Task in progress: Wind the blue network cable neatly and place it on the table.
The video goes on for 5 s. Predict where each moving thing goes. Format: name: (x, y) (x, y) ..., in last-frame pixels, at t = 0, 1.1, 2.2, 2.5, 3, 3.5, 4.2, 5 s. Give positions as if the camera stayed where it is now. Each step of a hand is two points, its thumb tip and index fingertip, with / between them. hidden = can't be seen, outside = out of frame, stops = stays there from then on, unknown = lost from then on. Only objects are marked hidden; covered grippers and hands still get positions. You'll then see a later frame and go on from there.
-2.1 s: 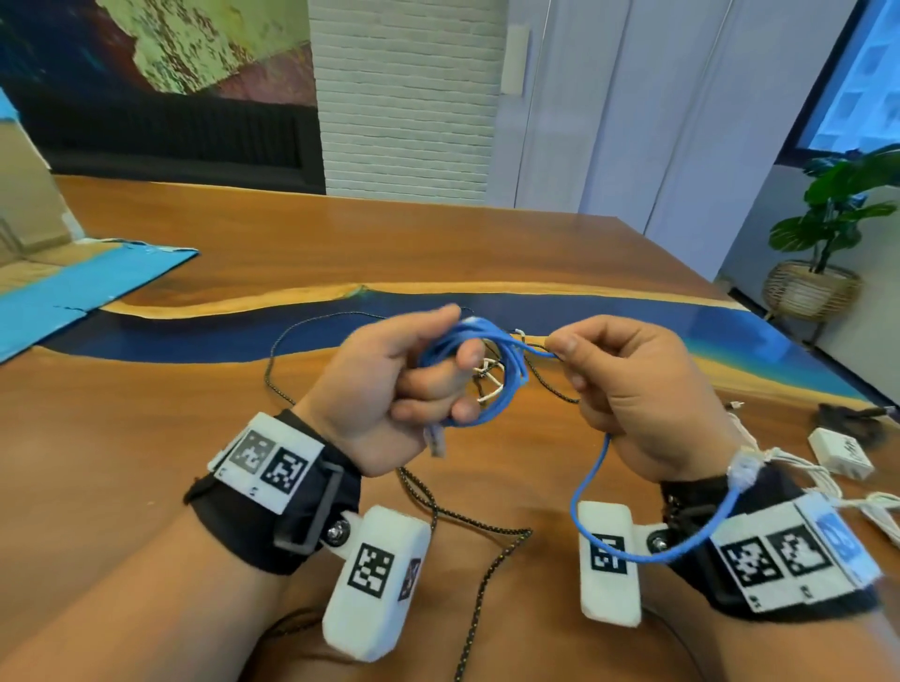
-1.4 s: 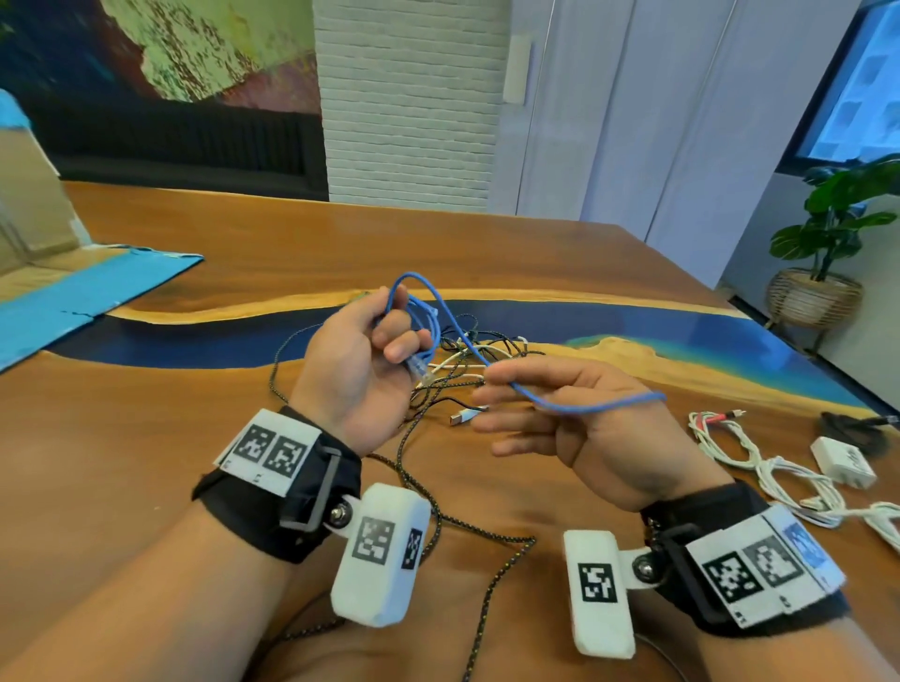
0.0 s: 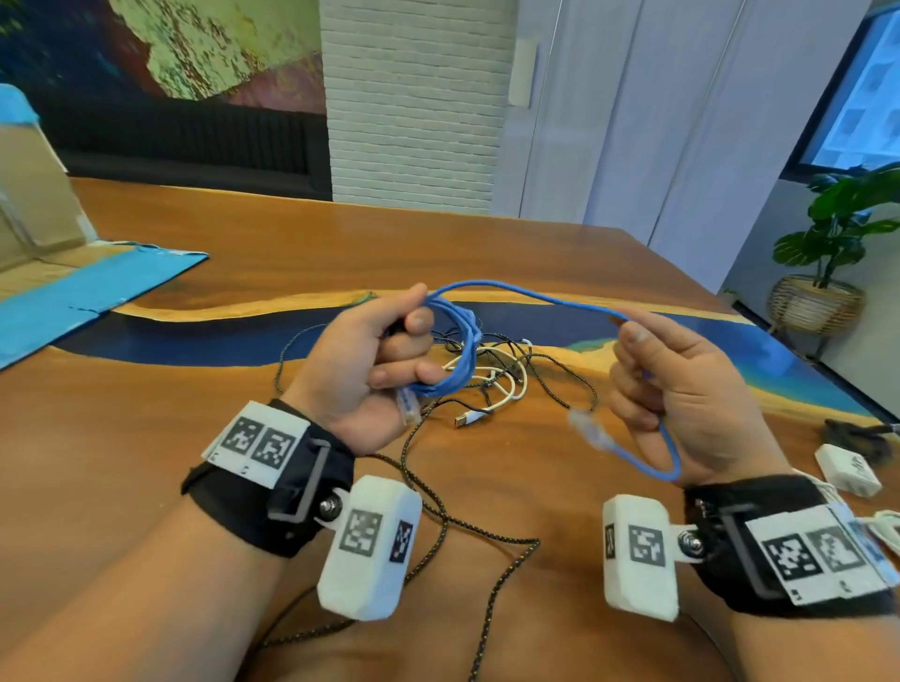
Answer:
blue network cable: (450, 345) (506, 381) (451, 344) (456, 348) (472, 367) (475, 372) (504, 351) (509, 343)
left hand: (424, 284)/(414, 324) (484, 327)/(478, 374) (419, 294)/(429, 331) (424, 297)/(433, 332) (452, 315)/(457, 354) (458, 321)/(460, 360) (458, 297)/(478, 346) (479, 312)/(480, 357)
right hand: (627, 331)/(610, 315) (519, 363)/(518, 343) (643, 333)/(613, 324) (581, 385)/(546, 372) (523, 384)/(497, 375) (499, 420)/(484, 385) (485, 387)/(478, 380) (507, 375)/(485, 364)

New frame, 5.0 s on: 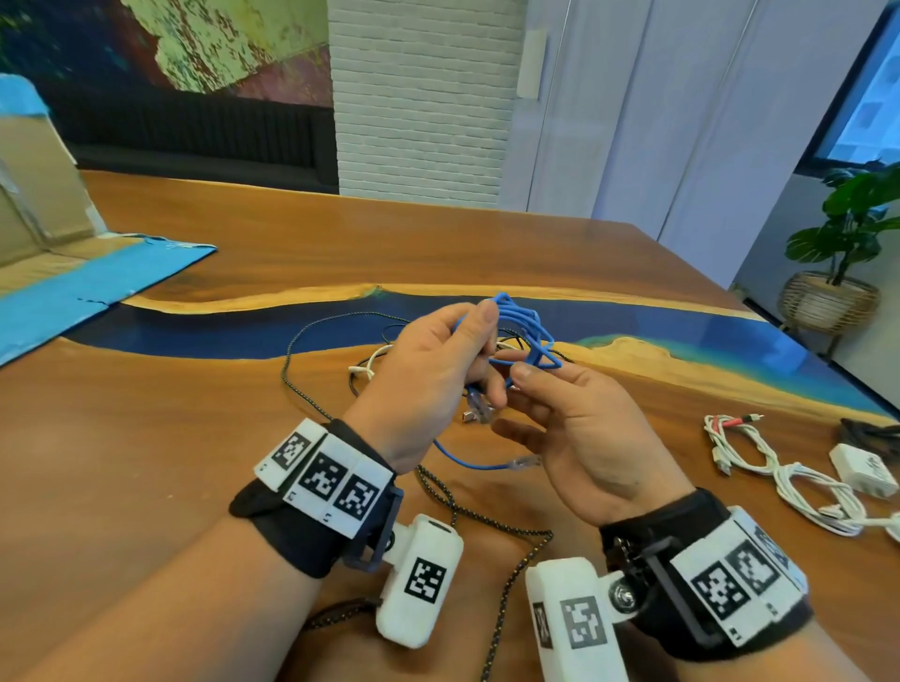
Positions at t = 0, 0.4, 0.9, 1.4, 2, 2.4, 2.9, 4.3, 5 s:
blue network cable: (520, 337) (532, 350) (529, 352) (480, 328) (496, 302) (510, 303) (526, 344) (538, 314) (504, 359)
left hand: (490, 305)/(491, 351) (496, 312)/(499, 362) (503, 331)/(501, 376) (442, 290)/(453, 336) (454, 291)/(485, 326) (478, 309)/(508, 330) (496, 340)/(483, 338) (472, 340)/(500, 329) (524, 348)/(512, 315)
right hand: (517, 370)/(495, 359) (520, 366)/(525, 417) (526, 372)/(522, 341) (523, 363)/(514, 353) (506, 369)/(498, 375) (540, 345)/(522, 330) (526, 362)/(506, 361) (574, 341)/(548, 339) (529, 373)/(513, 374)

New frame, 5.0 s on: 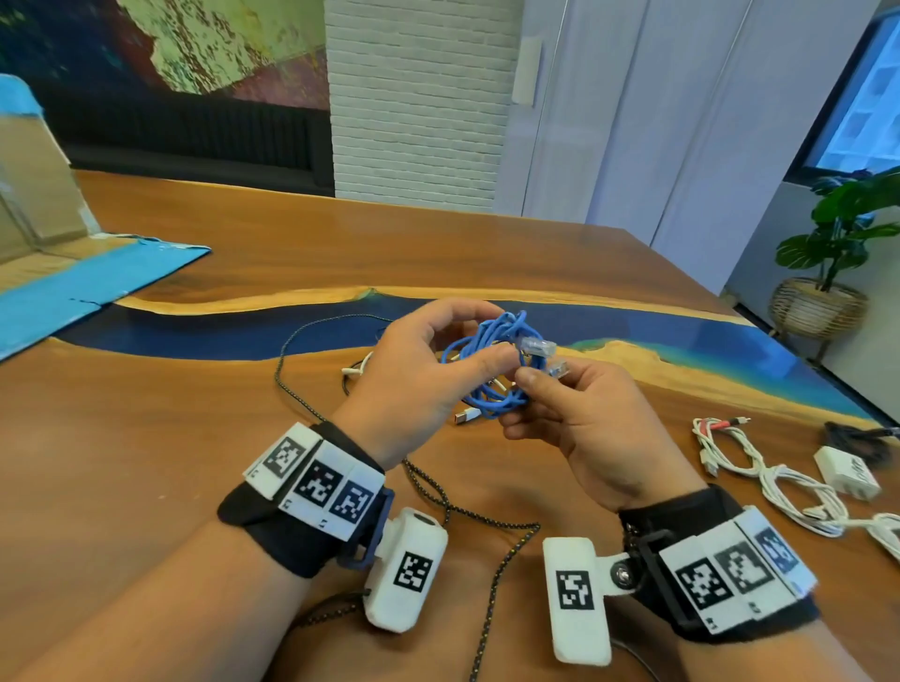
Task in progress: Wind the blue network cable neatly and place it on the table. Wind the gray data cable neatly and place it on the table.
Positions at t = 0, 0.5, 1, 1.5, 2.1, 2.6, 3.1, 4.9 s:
blue network cable: (495, 361) (482, 410) (488, 421) (465, 410) (479, 400) (500, 399) (489, 392) (897, 607)
left hand: (514, 351)/(502, 318) (498, 356)/(505, 335) (508, 389)/(509, 368) (426, 298)/(446, 306) (467, 341)/(477, 352) (497, 347)/(510, 389) (479, 336)/(494, 345) (416, 335)/(436, 343)
right hand: (519, 375)/(503, 376) (498, 402)/(487, 407) (505, 389)/(495, 412) (486, 410)/(475, 412) (501, 395)/(483, 369) (526, 376)/(514, 357) (515, 378)/(504, 359) (824, 471)/(821, 462)

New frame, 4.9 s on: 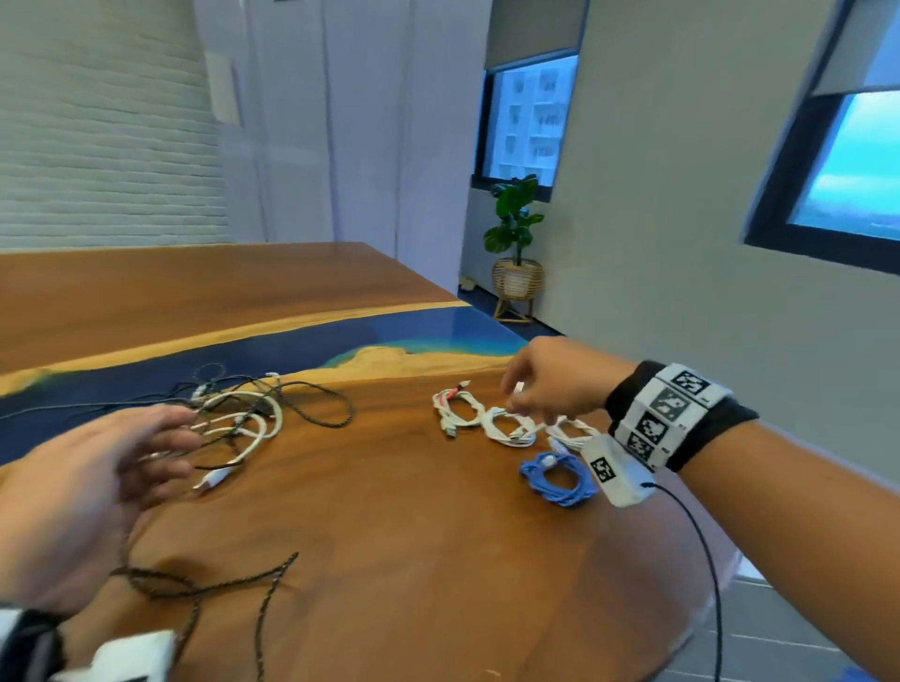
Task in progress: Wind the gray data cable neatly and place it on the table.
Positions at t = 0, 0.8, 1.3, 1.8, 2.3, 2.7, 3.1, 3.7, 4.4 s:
gray data cable: (239, 425) (239, 425) (222, 430) (201, 449) (204, 366) (205, 314) (177, 271) (203, 365) (242, 405)
tangle of black cables: (239, 408) (239, 408) (197, 419) (172, 433) (159, 439) (188, 455) (97, 488) stops
left hand: (122, 412)/(159, 413) (110, 412)/(136, 416) (197, 437)/(196, 410) (148, 411)/(159, 427) (119, 416)/(131, 406) (66, 405)/(104, 393) (145, 399)/(152, 439) outside/(55, 355) (121, 391)/(107, 452)
right hand: (504, 406)/(504, 399) (194, 496)/(160, 474) (161, 379)/(154, 379) (198, 472)/(201, 444) (228, 317)/(218, 332) (211, 200)/(200, 215) (222, 151)/(203, 160) (299, 345)/(286, 336) (323, 318)/(302, 341)

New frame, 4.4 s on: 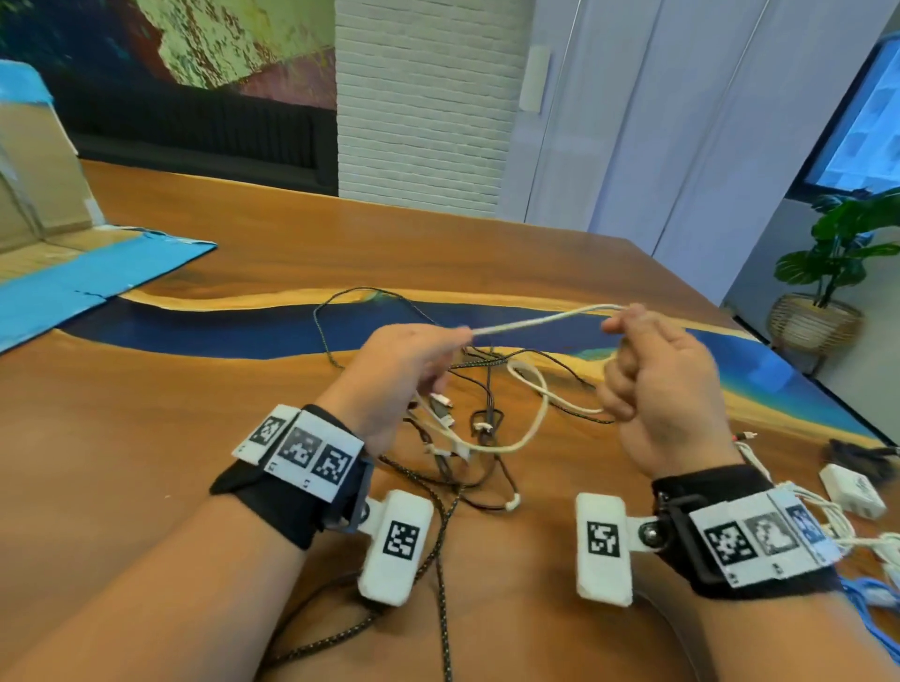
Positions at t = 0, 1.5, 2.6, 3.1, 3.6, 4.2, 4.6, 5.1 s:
gray data cable: (527, 368) (532, 407) (521, 390) (458, 324) (508, 388) (509, 374) (499, 365) (509, 376)
left hand: (461, 325)/(445, 370) (494, 365)/(522, 406) (493, 341)/(520, 398) (411, 281)/(458, 268) (502, 344)/(520, 407) (479, 317)/(492, 362) (468, 317)/(486, 363) (479, 331)/(494, 377)
right hand: (638, 310)/(611, 327) (583, 335)/(567, 364) (578, 345)/(563, 362) (536, 384)/(515, 379) (548, 359)/(527, 346) (497, 391)/(481, 388) (503, 382)/(482, 385) (503, 397)/(492, 375)

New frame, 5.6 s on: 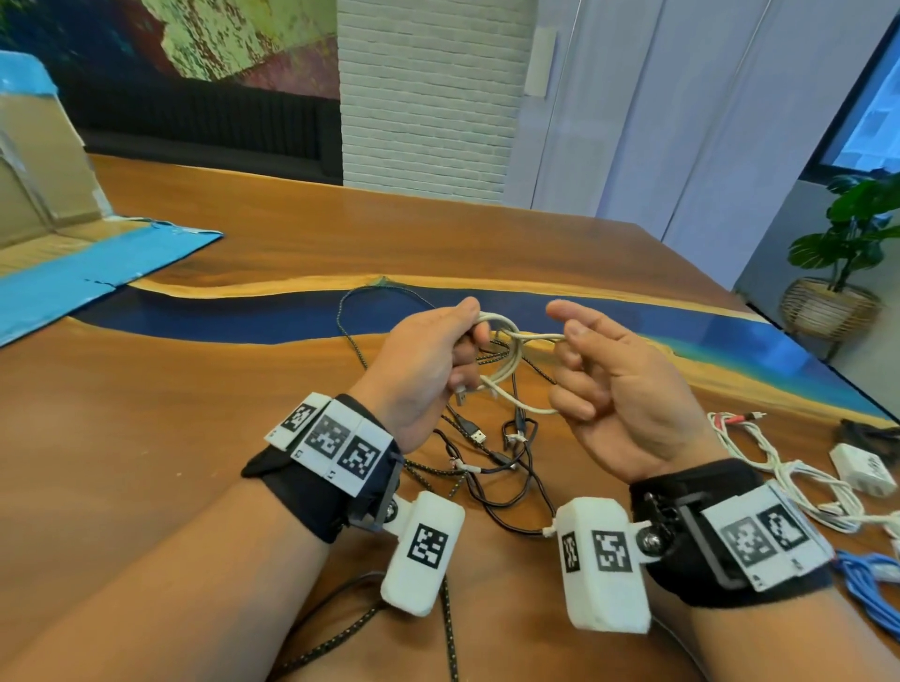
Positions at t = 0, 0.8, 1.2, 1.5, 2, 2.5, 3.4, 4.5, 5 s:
gray data cable: (502, 352) (481, 351) (502, 336) (499, 341) (518, 338) (517, 351) (501, 303) (524, 311) (520, 318)
left hand: (467, 302)/(485, 346) (461, 309)/(468, 349) (458, 286)/(477, 318) (459, 285)/(478, 318) (491, 298)/(506, 342) (491, 314)/(505, 353) (463, 282)/(485, 316) (486, 301)/(513, 323) (481, 306)/(467, 294)
right hand: (567, 330)/(549, 312) (548, 369)/(528, 380) (525, 350)/(511, 347) (523, 346)/(505, 344) (529, 348)/(498, 355) (501, 383)/(497, 381) (548, 345)/(535, 338) (526, 352)/(502, 330) (534, 339)/(529, 318)

